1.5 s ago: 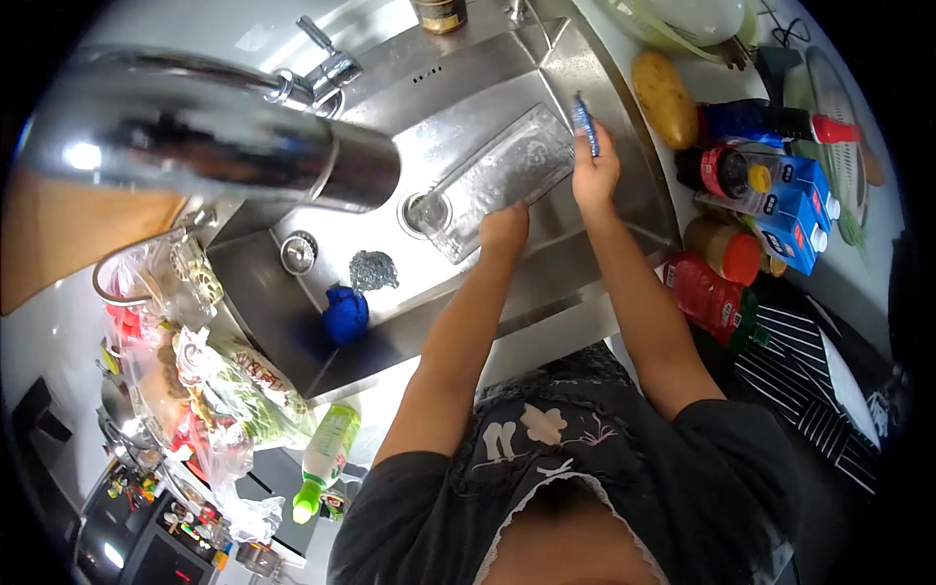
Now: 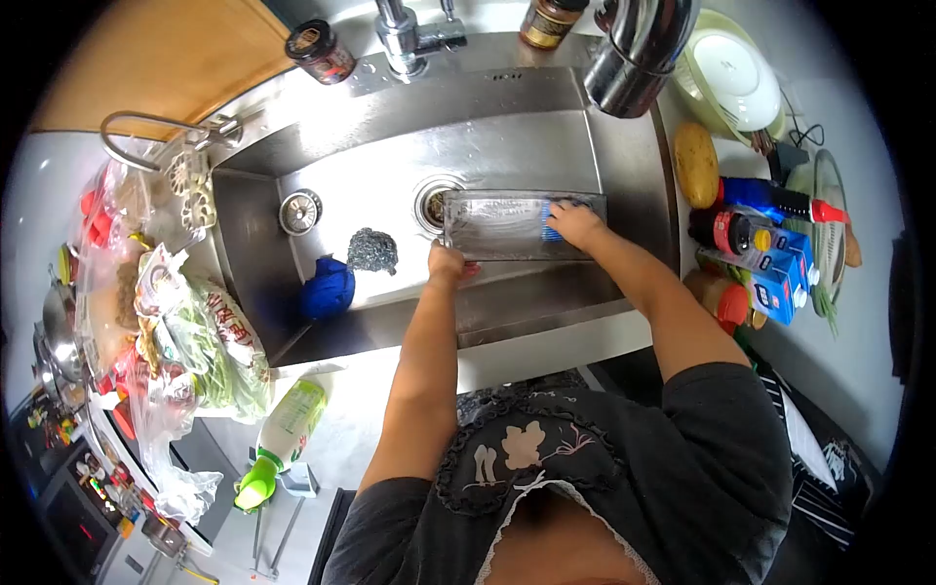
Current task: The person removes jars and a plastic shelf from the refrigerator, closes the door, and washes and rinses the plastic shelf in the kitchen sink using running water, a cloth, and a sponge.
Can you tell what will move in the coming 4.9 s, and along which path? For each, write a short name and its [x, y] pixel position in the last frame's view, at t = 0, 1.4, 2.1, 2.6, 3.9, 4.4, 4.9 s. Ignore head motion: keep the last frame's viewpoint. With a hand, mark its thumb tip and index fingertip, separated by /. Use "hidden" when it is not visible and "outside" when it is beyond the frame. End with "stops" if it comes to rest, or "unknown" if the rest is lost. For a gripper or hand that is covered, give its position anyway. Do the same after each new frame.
clear plastic fridge shelf: [519, 225] [537, 228] [523, 227] [534, 205] [492, 196] [578, 205] [549, 194]
light blue sponge: [553, 221] [559, 159] stops
left hand: [453, 258]/[441, 238] [510, 140]/[521, 150] [463, 224]/[436, 200] [452, 236]/[449, 215] [506, 202]/[420, 141] [566, 211]/[530, 158] [494, 176]/[484, 168]
right hand: [558, 230]/[551, 226] [516, 149]/[498, 158] [576, 215]/[599, 199] [617, 196]/[628, 197] [547, 177]/[524, 182] [603, 163]/[580, 165] [630, 162]/[608, 167]

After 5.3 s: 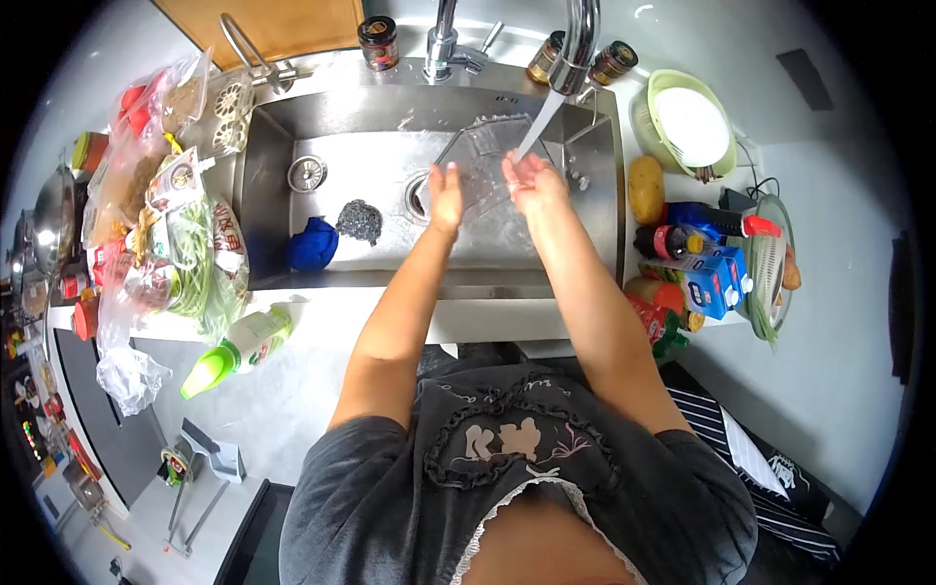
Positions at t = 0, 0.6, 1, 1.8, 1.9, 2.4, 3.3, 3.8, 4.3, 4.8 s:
clear plastic fridge shelf: [487, 170] [530, 193] [449, 186] [448, 207] [450, 211] [475, 235] [592, 172] [483, 220] [429, 160] [459, 173]
left hand: [456, 168]/[437, 165] [462, 223]/[433, 193] [372, 216]/[366, 218] [384, 201]/[379, 215] [384, 202]/[376, 216] [380, 204]/[394, 209] [540, 223]/[535, 211] [404, 173]/[418, 191] [368, 165]/[333, 125] [391, 186]/[370, 126]
right hand: [543, 161]/[532, 158] [611, 220]/[608, 206] [531, 180]/[521, 167] [506, 228]/[508, 206] [507, 235]/[506, 212] [544, 212]/[546, 206] [578, 231]/[580, 230] [551, 230]/[555, 223] [489, 212]/[497, 196] [542, 181]/[542, 165]

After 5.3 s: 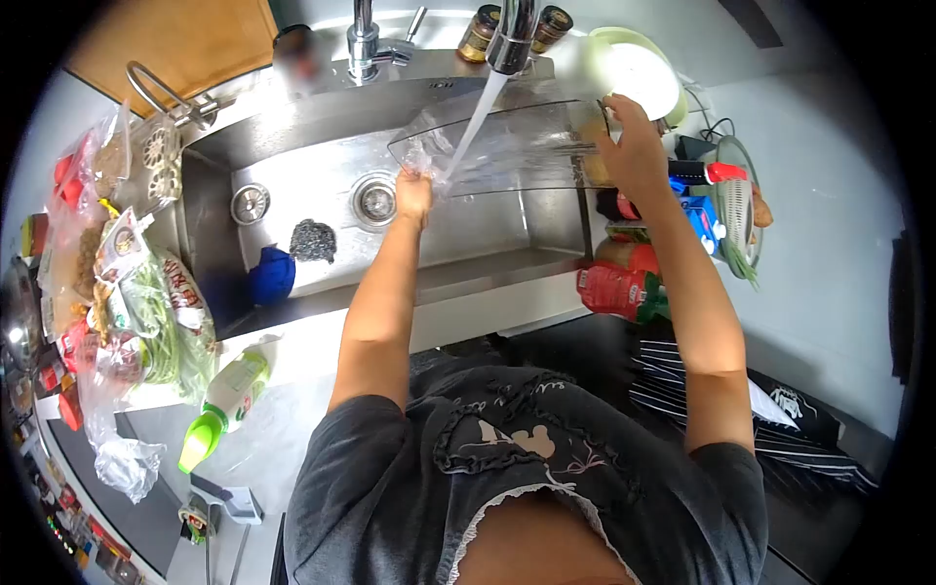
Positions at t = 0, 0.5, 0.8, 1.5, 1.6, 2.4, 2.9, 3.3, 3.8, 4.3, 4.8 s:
clear plastic fridge shelf: [505, 146] [574, 145] [572, 145] [461, 198] [444, 204] [367, 173] [418, 181] [453, 192] [469, 177] [479, 170] [459, 155]
left hand: [429, 172]/[427, 158] [532, 175]/[531, 170] [516, 177]/[508, 162] [355, 207]/[359, 189] [333, 200]/[339, 191] [287, 229]/[256, 178] [421, 163]/[383, 135] [477, 163]/[449, 134] [483, 158]/[474, 129] [410, 180]/[386, 164] [413, 164]/[419, 174]
right hand: [601, 129]/[609, 99] [604, 130]/[638, 84] [609, 161]/[643, 113] [558, 164]/[557, 170] [542, 173]/[538, 183] [465, 135]/[456, 122] [435, 219]/[436, 191] [464, 208]/[453, 197] [467, 162]/[459, 153] [544, 148]/[545, 135] [522, 178]/[514, 160]

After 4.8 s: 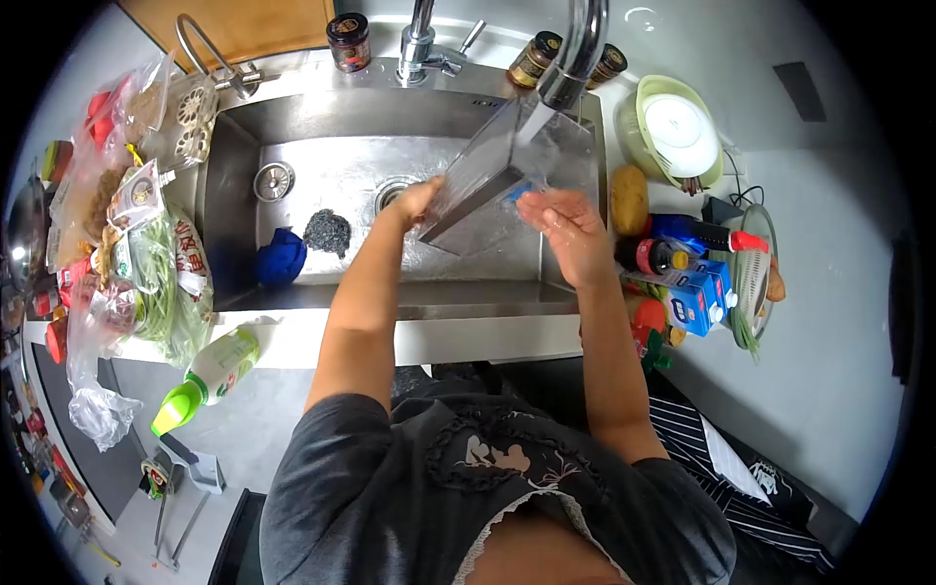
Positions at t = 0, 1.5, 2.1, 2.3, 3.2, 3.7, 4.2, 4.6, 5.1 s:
clear plastic fridge shelf: [490, 178] [436, 176] [531, 215] [496, 242] [414, 163] [429, 199] [405, 186] [439, 226] [459, 195]
left hand: [443, 177]/[447, 188] [363, 202]/[336, 140] [431, 185]/[455, 210] [398, 190]/[422, 232] [374, 149]/[317, 105] [422, 242]/[454, 149] [445, 288]/[499, 238] [431, 296]/[390, 235] [274, 254]/[267, 254]
right hand: [548, 215]/[545, 196] [537, 170]/[535, 154] [651, 178]/[647, 167] [614, 216]/[617, 212] [488, 166]/[484, 157] [472, 39]/[467, 31] [472, 170]/[440, 176] [483, 181]/[472, 184] [465, 199]/[467, 207]

